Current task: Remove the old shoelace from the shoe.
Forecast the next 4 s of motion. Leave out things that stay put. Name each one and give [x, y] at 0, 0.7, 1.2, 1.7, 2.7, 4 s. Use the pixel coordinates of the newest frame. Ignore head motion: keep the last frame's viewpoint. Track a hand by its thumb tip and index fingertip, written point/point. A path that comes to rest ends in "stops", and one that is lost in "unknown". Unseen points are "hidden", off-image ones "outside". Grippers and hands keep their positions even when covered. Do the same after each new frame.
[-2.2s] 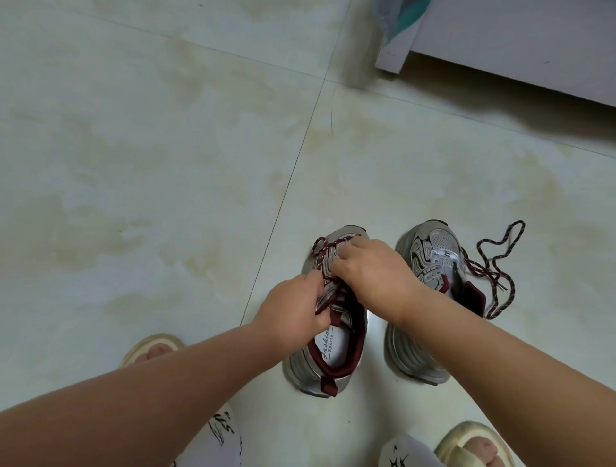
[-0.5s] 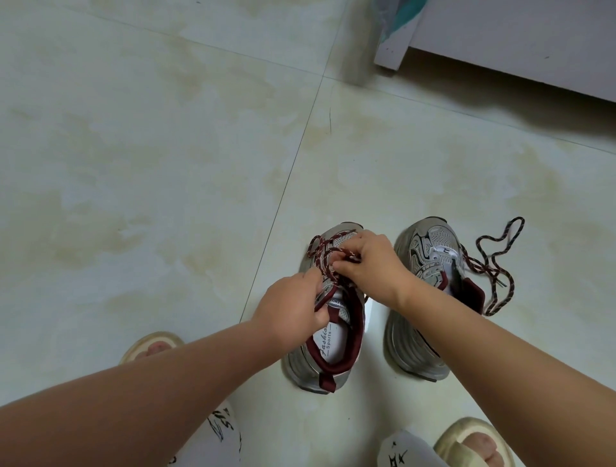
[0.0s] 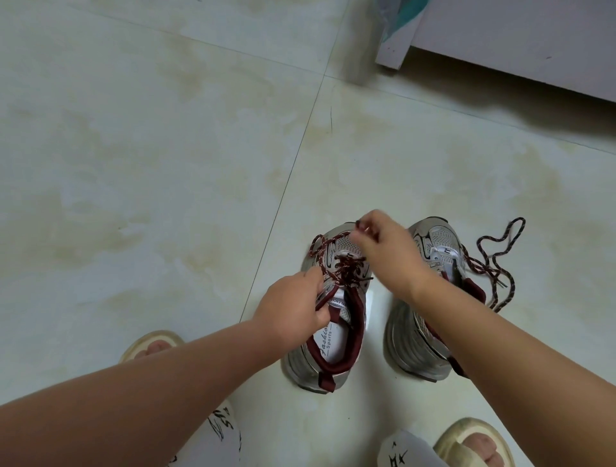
silver sneaker with maroon lining: [329, 309] [329, 310] [328, 315] [328, 327] [331, 326] [328, 318]
maroon patterned shoelace: [345, 261] [346, 261] [346, 267] [348, 281] [349, 280] [364, 268]
left hand: [330, 299]/[320, 288] [330, 299]/[319, 289] [328, 309]/[320, 299] [329, 320]/[319, 308] [331, 320]/[327, 307] [331, 310]/[324, 298]
right hand: [349, 229]/[352, 236] [365, 243]/[391, 219] [374, 241]/[368, 239] [356, 306]/[366, 318] [356, 287]/[367, 289] [391, 243]/[387, 256]

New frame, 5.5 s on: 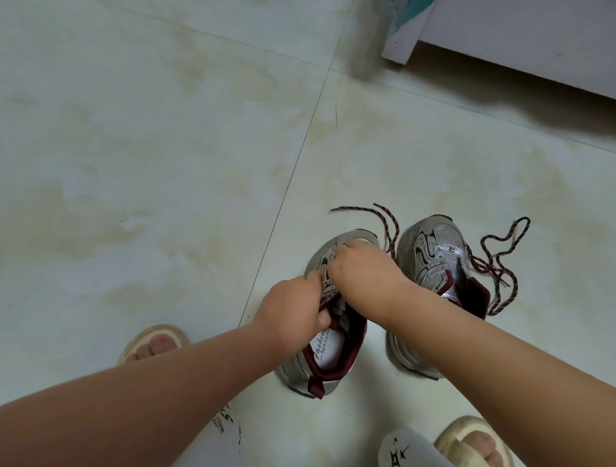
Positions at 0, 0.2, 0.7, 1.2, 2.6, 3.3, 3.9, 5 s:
maroon patterned shoelace: [361, 250] [354, 255] [355, 258] [356, 258] [373, 253] [361, 270] [368, 262] [367, 267]
right hand: [344, 268]/[334, 273] [359, 259]/[361, 271] [354, 243]/[352, 251] [368, 214]/[362, 223] [421, 215]/[407, 223] [352, 253]/[347, 250] [362, 273]/[370, 274] [368, 276]/[372, 282]

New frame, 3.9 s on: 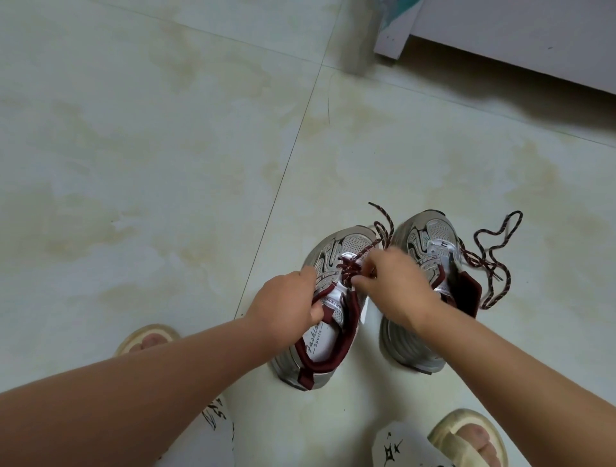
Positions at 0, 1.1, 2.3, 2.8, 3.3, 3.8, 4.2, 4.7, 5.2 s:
maroon patterned shoelace: [360, 258] [358, 262] [357, 254] [353, 254] [360, 247] [369, 235] [347, 261] [343, 254] [343, 262]
left hand: [322, 295]/[311, 284] [323, 299]/[312, 288] [319, 295]/[310, 286] [320, 297]/[309, 290] [329, 290]/[329, 249] [322, 287]/[318, 277] [324, 287]/[327, 264] [321, 290]/[320, 265] [322, 297]/[318, 271]
right hand: [354, 269]/[362, 270] [360, 272]/[364, 278] [357, 273]/[362, 283] [359, 274]/[362, 288] [397, 222]/[396, 220] [348, 289]/[341, 281] [358, 260]/[346, 243] [326, 265]/[333, 257] [332, 245]/[325, 249]

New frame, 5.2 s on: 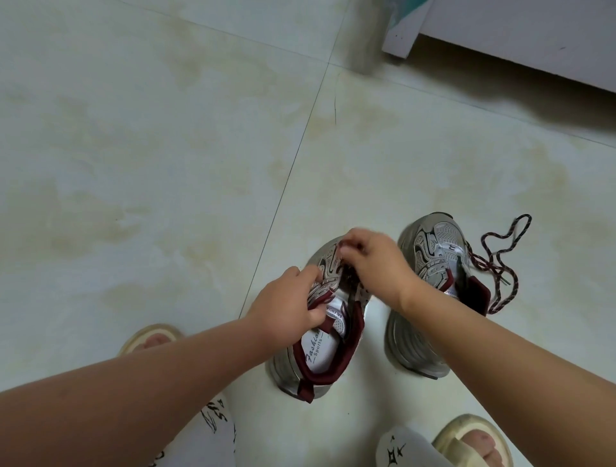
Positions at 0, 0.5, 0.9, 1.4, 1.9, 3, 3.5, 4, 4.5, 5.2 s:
maroon patterned shoelace: [349, 265] [353, 271] [361, 275] [389, 259] [365, 277] [365, 266] [369, 258] [369, 256] [362, 256] [357, 255]
right hand: [338, 248]/[331, 251] [352, 256]/[357, 260] [356, 236]/[362, 243] [426, 192]/[428, 199] [356, 277]/[369, 296] [368, 244]/[369, 248] [388, 216]/[392, 235] [392, 224]/[388, 232] [366, 253]/[369, 270] [351, 260]/[361, 253]

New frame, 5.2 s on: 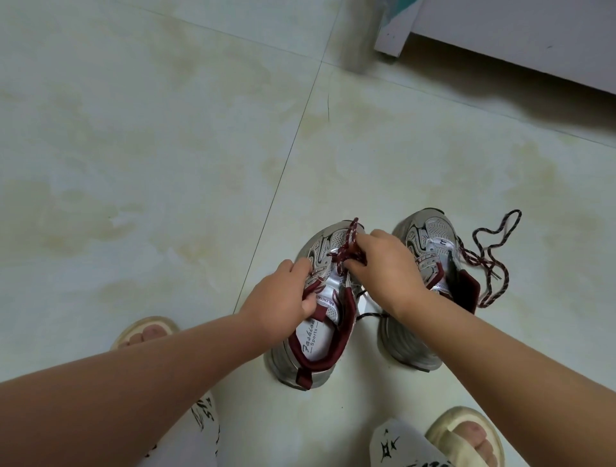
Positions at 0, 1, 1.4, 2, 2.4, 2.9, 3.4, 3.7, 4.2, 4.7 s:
maroon patterned shoelace: [349, 250] [351, 248] [353, 250] [365, 256] [364, 253] [375, 244] [368, 243] [342, 236] [376, 214] [311, 233]
left hand: [315, 287]/[312, 265] [309, 288]/[309, 267] [308, 289]/[309, 267] [306, 288]/[306, 266] [305, 287]/[304, 265] [301, 280]/[300, 258] stops
right hand: [344, 255]/[354, 248] [372, 242]/[375, 213] [347, 259]/[366, 262] [384, 202]/[394, 213] [373, 229]/[377, 244] [459, 175]/[454, 180] [389, 212]/[386, 227] [330, 233]/[332, 217] [408, 175]/[392, 179] [313, 237]/[309, 237]

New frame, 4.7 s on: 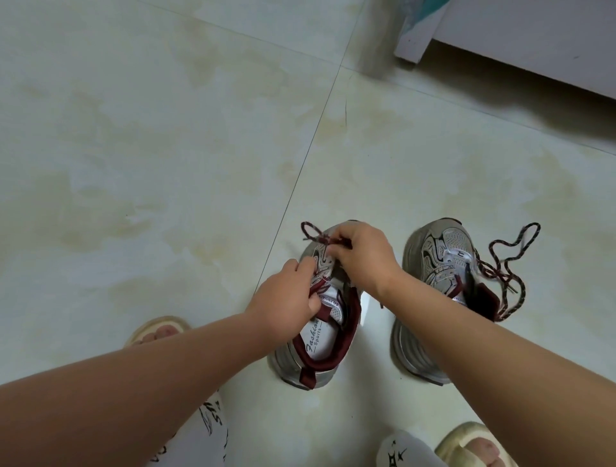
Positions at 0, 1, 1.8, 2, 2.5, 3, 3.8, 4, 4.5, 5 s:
silver sneaker with maroon lining: [321, 304] [315, 296] stops
maroon patterned shoelace: [327, 239] [408, 207] hidden hidden hidden hidden [586, 146] [538, 154] [507, 162] outside
maroon patterned shoelace: [507, 272] [507, 272] [507, 272] [507, 272] [507, 272] [507, 272] [507, 272] [507, 272] [557, 251] outside
left hand: [315, 287]/[314, 264] [304, 279]/[300, 258] unknown
right hand: [329, 243]/[325, 244] [406, 181]/[406, 196] unknown

